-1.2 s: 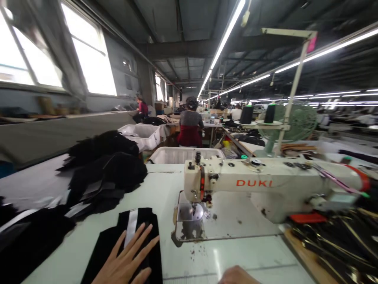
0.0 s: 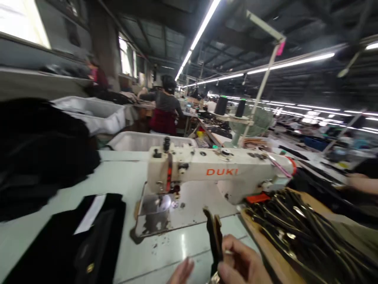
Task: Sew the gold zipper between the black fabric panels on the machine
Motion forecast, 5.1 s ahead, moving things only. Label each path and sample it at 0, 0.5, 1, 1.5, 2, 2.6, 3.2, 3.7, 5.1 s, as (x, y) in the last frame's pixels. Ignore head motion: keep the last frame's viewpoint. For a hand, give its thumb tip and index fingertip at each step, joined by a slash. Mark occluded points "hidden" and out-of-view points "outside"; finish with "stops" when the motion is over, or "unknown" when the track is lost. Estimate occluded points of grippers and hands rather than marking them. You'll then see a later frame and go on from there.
black fabric panel with white label and leather trim: (77, 246) (77, 246) (102, 242) (120, 239) (122, 236) (125, 232) (124, 242) (121, 243) (122, 232)
gold zipper on black tape: (215, 254) (156, 253) (163, 238) (161, 238) (163, 232) (163, 234) (164, 243) (163, 242) (162, 233)
right hand: (222, 262)/(223, 260) (165, 237)/(156, 234) (160, 231)/(155, 225) (162, 238)/(158, 222) (159, 240)/(158, 222) (158, 238)/(158, 222) (166, 222)/(158, 212) (161, 224)/(157, 214) (163, 214)/(158, 206)

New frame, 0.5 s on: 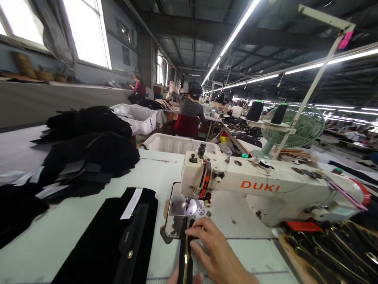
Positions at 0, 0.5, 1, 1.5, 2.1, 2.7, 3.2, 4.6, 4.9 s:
black fabric panel with white label and leather trim: (113, 243) (138, 237) (155, 233) (158, 231) (161, 228) (159, 237) (157, 237) (157, 227) (158, 224)
gold zipper on black tape: (187, 257) (193, 244) (191, 243) (192, 237) (193, 240) (193, 250) (192, 248) (191, 238) (191, 235)
right hand: (195, 244)/(187, 238) (190, 235)/(185, 228) (191, 244)/(188, 225) (188, 245)/(187, 225) (188, 243)/(187, 225) (195, 227)/(187, 215) (190, 228)/(187, 217) (192, 219)/(187, 209) (193, 217)/(187, 209)

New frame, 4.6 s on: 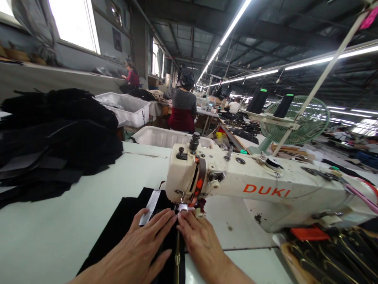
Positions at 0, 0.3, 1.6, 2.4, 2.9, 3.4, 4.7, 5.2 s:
black fabric panel with white label and leather trim: (135, 241) (135, 237) (131, 269) outside (125, 261) hidden (136, 245) (137, 243)
gold zipper on black tape: (178, 252) (178, 249) (193, 276) outside (176, 268) (177, 246) (178, 260) (178, 255)
left hand: (166, 248)/(178, 219) (167, 247)/(179, 218) outside/(158, 261) outside outside unknown
right hand: (181, 227)/(176, 215) (182, 225)/(176, 215) outside outside (197, 248)/(173, 232) (191, 232)/(176, 217) (189, 210)/(186, 211) (188, 212)/(185, 211)

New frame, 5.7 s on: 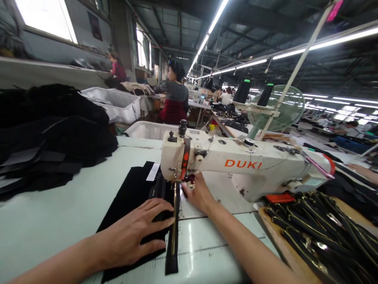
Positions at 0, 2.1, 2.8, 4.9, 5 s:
black fabric panel with white label and leather trim: (136, 213) (135, 184) (143, 178) (205, 214) (210, 216)
gold zipper on black tape: (174, 219) (169, 202) (174, 196) (173, 215) (175, 212)
left hand: (163, 241)/(180, 223) (165, 225)/(176, 206) (161, 215)/(174, 195) unknown

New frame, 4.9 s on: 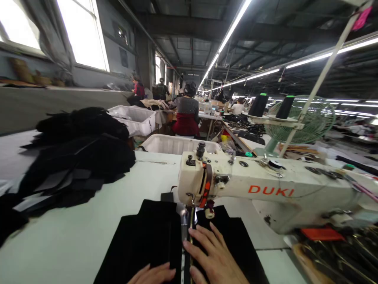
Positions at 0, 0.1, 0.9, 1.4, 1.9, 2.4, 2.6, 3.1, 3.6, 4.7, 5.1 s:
black fabric panel with white label and leather trim: (227, 248) (233, 252) (228, 253) (225, 246) (227, 245) (227, 241) (227, 242) (225, 235) (224, 232) (237, 270) (238, 270)
gold zipper on black tape: (191, 246) (192, 242) (192, 254) (191, 249) (192, 246) (192, 242) (192, 242) (192, 236) (192, 236) (196, 270) (196, 267)
plain black fabric panel: hidden hidden (154, 250) (155, 244) (156, 241) (158, 236) (158, 236) (159, 232) (158, 231) (149, 281) (148, 282)
right hand: (192, 264)/(184, 243) (193, 267)/(184, 246) (193, 256)/(188, 235) (192, 242)/(188, 220) (196, 244)/(192, 230) (195, 245)/(192, 228) (194, 246)/(191, 227) (194, 235)/(191, 221) (195, 231)/(190, 216) outside outside

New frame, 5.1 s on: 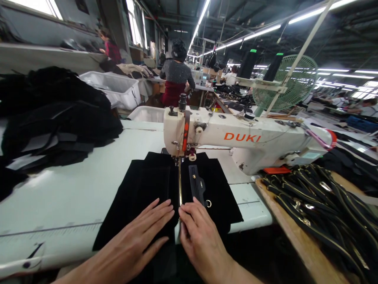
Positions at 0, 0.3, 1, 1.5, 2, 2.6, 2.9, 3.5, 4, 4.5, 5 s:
black fabric panel with white label and leather trim: (210, 191) (209, 190) (206, 190) (203, 181) (200, 173) (203, 167) (203, 164) (202, 166) (202, 163) (200, 161) (199, 161)
gold zipper on black tape: (180, 192) (180, 192) (178, 190) (177, 179) (176, 169) (177, 164) (177, 163) (178, 164) (178, 163) (175, 163) (175, 163)
plain black fabric panel: (143, 199) (142, 198) (143, 193) hidden hidden (149, 161) (150, 157) (151, 157) (150, 158) (148, 155) (147, 153)
left hand: (165, 237)/(179, 213) (161, 231)/(181, 217) (160, 235)/(176, 222) unknown
right hand: (186, 224)/(176, 210) (189, 227)/(175, 210) (181, 210)/(174, 214) unknown

